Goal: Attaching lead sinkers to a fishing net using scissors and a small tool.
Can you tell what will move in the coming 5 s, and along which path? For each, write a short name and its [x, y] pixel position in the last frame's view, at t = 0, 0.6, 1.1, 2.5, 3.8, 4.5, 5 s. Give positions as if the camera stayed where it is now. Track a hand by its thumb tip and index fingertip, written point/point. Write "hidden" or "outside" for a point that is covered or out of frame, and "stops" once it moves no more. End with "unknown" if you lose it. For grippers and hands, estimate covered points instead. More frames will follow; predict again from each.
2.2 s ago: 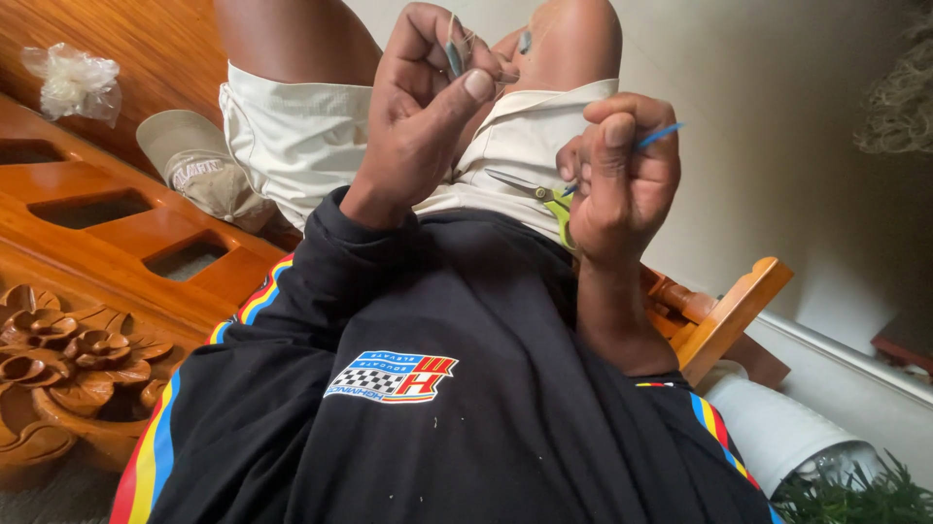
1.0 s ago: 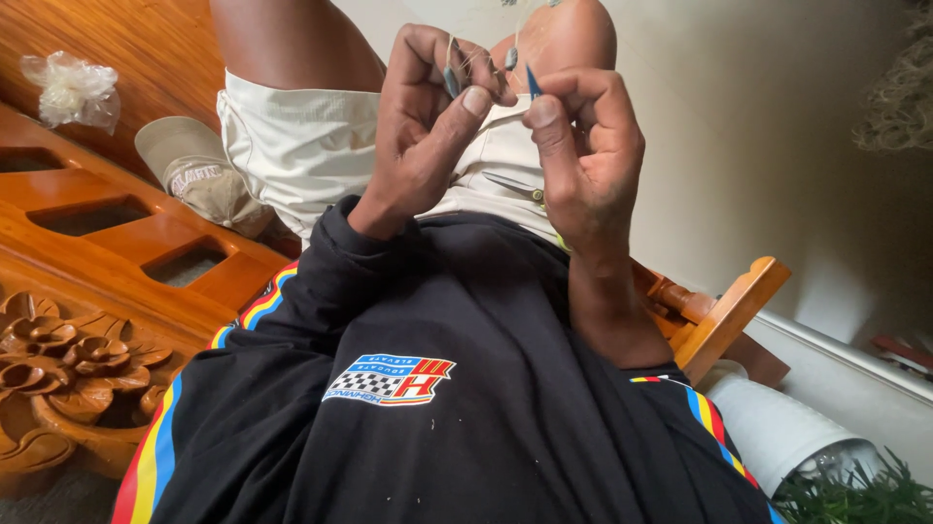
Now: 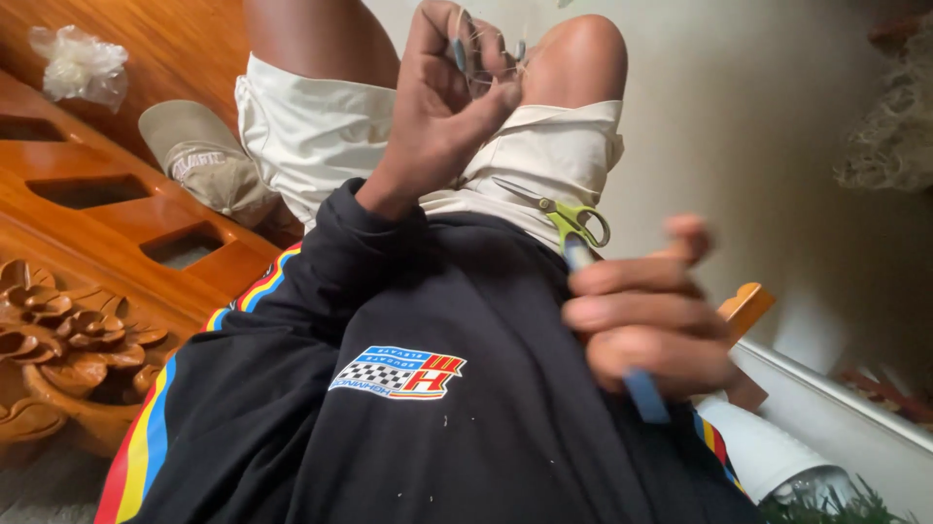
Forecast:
blue plastic netting needle: [615, 332] [551, 124] [554, 119] [528, 326] [497, 377] [568, 97] [538, 48]
fishing net line with lead sinkers: [466, 55] [478, 83] [483, 83] [495, 119] [466, 95] [474, 71] [505, 39]
left hand: [519, 88]/[466, 59] [542, 158]/[470, 86] [519, 94]/[484, 93] [514, 138]/[487, 127] [506, 113]/[460, 97] [481, 53]/[469, 87] [522, 48]/[504, 77]
right hand: [608, 337]/[622, 351] [559, 130]/[546, 108] [563, 129]/[567, 104] [514, 316]/[507, 311] [535, 366]/[495, 340] [556, 92]/[553, 81] [549, 55]/[548, 35]

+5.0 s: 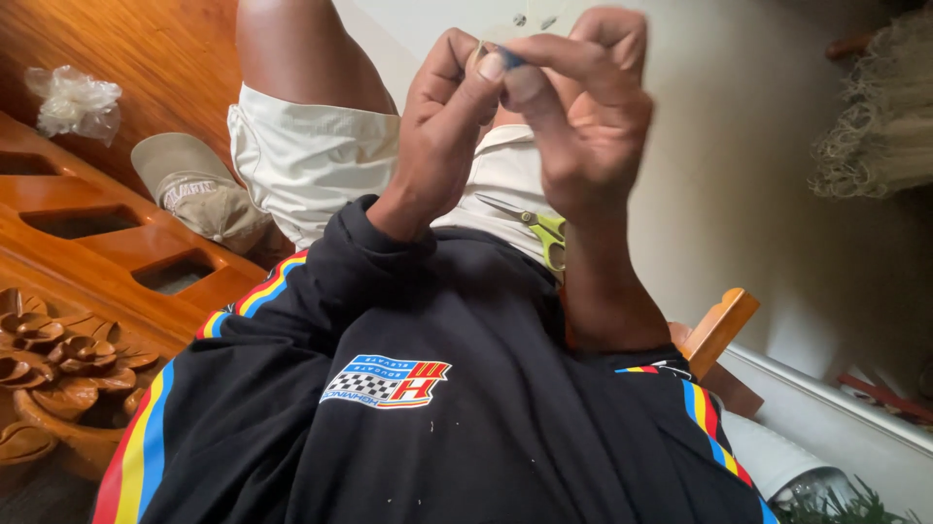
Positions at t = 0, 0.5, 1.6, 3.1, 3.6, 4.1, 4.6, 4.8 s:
blue plastic netting needle: [510, 61] [797, 82] [728, 148] outside outside outside outside outside
green-handled scissors: [536, 223] [536, 223] [536, 223] [540, 220] [591, 159] [530, 60] [512, 48] [510, 41]
fishing net line with lead sinkers: [481, 55] [463, 89] [462, 53] [452, 32] outside [417, 0] stops
left hand: [496, 63]/[481, 89] [499, 101]/[466, 102] [481, 68]/[463, 61] outside outside outside outside outside
right hand: [520, 67]/[518, 49] [872, 107]/[875, 56] [708, 145]/[681, 144] [567, 254]/[565, 213] [605, 211]/[615, 155] [611, 140]/[577, 68] [624, 123]/[575, 62] [632, 118]/[577, 59]

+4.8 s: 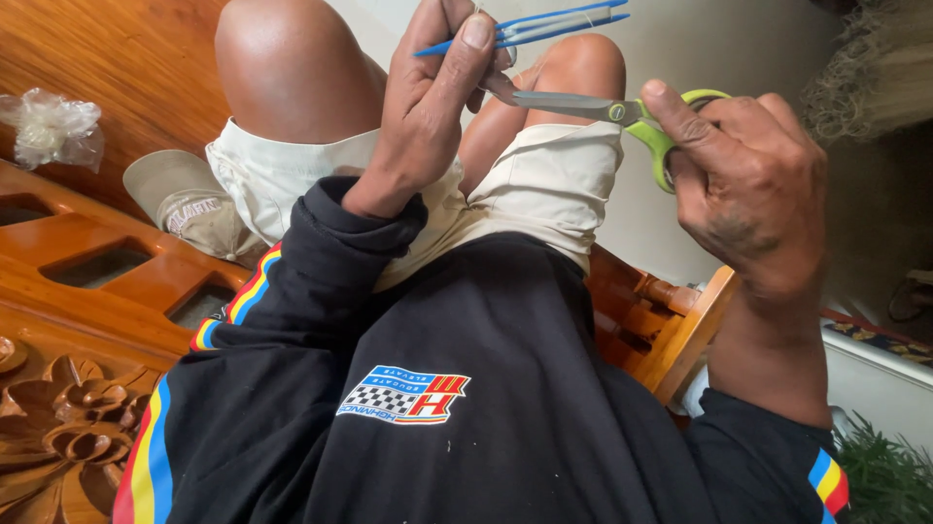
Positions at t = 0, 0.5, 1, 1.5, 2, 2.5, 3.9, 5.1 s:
blue plastic netting needle: [525, 28] [505, 8] [551, 42] [562, 62] [907, 88] [643, 84] [624, 63] [567, 304]
green-handled scissors: [625, 112] [623, 188] [565, 238] stops
fishing net line with lead sinkers: [507, 57] [483, 67] [511, 86] [518, 65] [498, 53] [494, 50] [502, 57] [504, 29]
left hand: [478, 25]/[478, 54] [462, 3]/[476, 28] [510, 31]/[505, 50] [537, 80]/[516, 84] [535, 84]/[497, 58] [520, 64]/[496, 53] [526, 75]/[505, 60] [529, 65]/[504, 24]
right hand: [696, 139]/[647, 89] [640, 215]/[632, 160] [610, 233]/[599, 227] [569, 72]/[574, 41] outside [656, 71]/[642, 79] [639, 57]/[621, 63] [544, 296]/[550, 274]

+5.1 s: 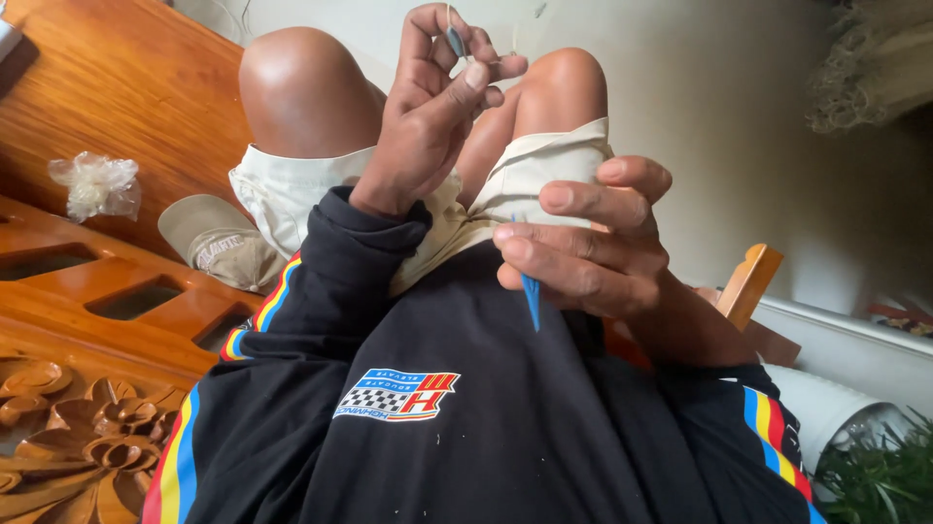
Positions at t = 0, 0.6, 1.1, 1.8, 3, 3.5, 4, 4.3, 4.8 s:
blue plastic netting needle: [528, 277] [566, 141] [553, 56] [521, 95] hidden hidden hidden [729, 240] [598, 322]
fishing net line with lead sinkers: [458, 44] [460, 58] [455, 65] [474, 78] [485, 90] [484, 88] [498, 90] [505, 91] [521, 122]
left hand: [484, 72]/[459, 40] [485, 65]/[458, 60] [481, 66]/[456, 67] [516, 108]/[475, 83] [519, 110]/[481, 96] [516, 119]/[490, 83] [518, 115]/[512, 92] [533, 120]/[512, 96] [558, 132]/[523, 138]
right hand: [507, 272]/[509, 250] [572, 136]/[545, 118] [552, 51]/[556, 55] [518, 92]/[509, 83] [638, 160]/[632, 177] unknown

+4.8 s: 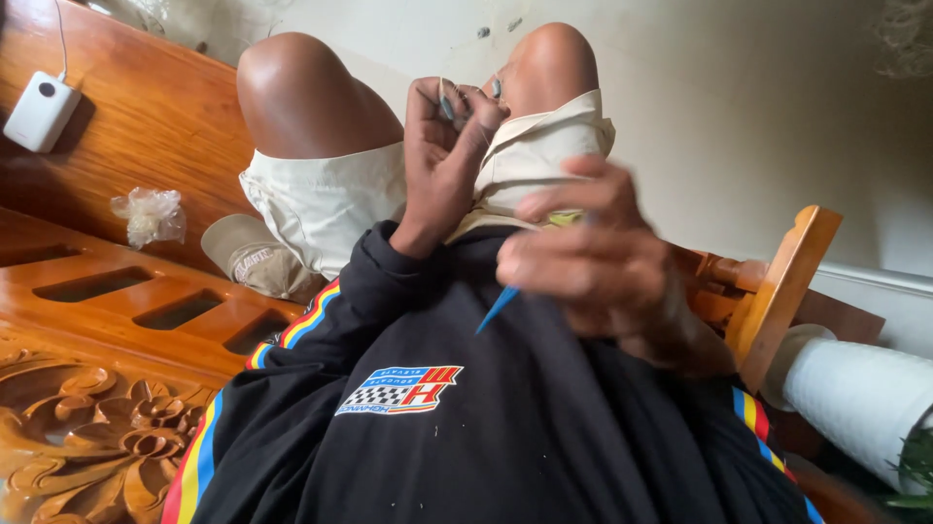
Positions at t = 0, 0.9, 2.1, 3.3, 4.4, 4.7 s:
blue plastic netting needle: [510, 291] [554, 118] [557, 122] hidden [548, 222] [571, 205]
fishing net line with lead sinkers: [450, 105] [455, 109] [464, 107] [472, 126] [463, 153] [469, 149]
left hand: [489, 110]/[457, 121] [479, 108]/[461, 118] [489, 110]/[472, 121] [494, 123]/[486, 140] [510, 147]/[463, 167] [513, 155]/[475, 158]
right hand: [566, 305]/[503, 278] [540, 114]/[533, 109] [543, 120]/[535, 114] unknown

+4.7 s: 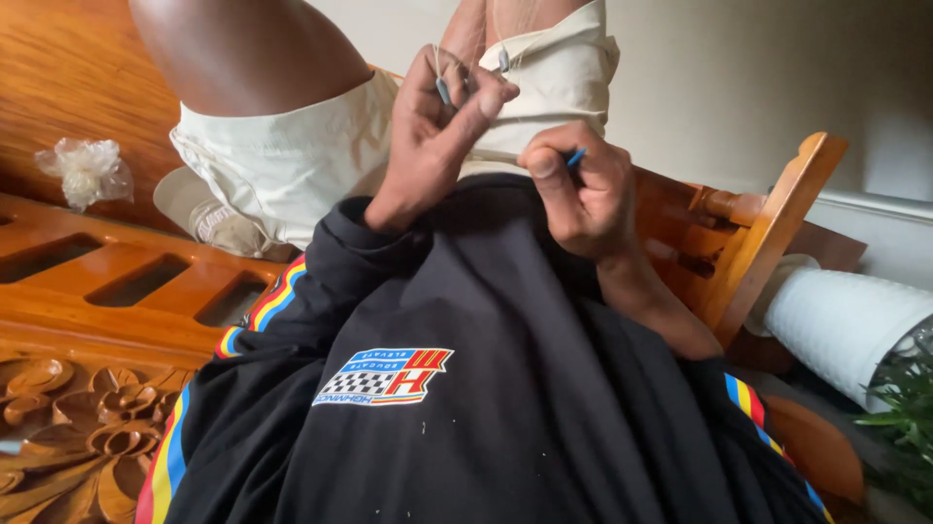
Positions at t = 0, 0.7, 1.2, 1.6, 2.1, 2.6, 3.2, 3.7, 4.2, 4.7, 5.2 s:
blue plastic netting needle: [574, 159] [551, 90] [539, 69] [538, 77] [560, 83] [517, 73] outside [777, 77] [539, 170] [570, 145] [602, 101]
fishing net line with lead sinkers: [446, 87] [428, 50] [431, 58] [449, 51] [445, 55] [470, 30] [453, 38] [453, 70] [448, 99] [451, 94] [432, 56]
left hand: [502, 94]/[454, 98] [456, 50]/[437, 75] [461, 48]/[448, 79] [474, 55]/[465, 81] [467, 56]/[466, 83] [482, 40]/[495, 0] [478, 34]/[471, 66] [480, 62]/[491, 82] [501, 87]/[448, 119] [506, 111]/[457, 111] [461, 51]/[449, 76]
right hand: [533, 153]/[530, 162] [556, 76]/[542, 78] [547, 63]/[531, 54] [537, 69]/[535, 68] [551, 72]/[559, 74] [477, 83]/[500, 41] outside [769, 90]/[779, 55] [521, 162]/[511, 160] [534, 156]/[519, 150] [592, 103]/[564, 68]

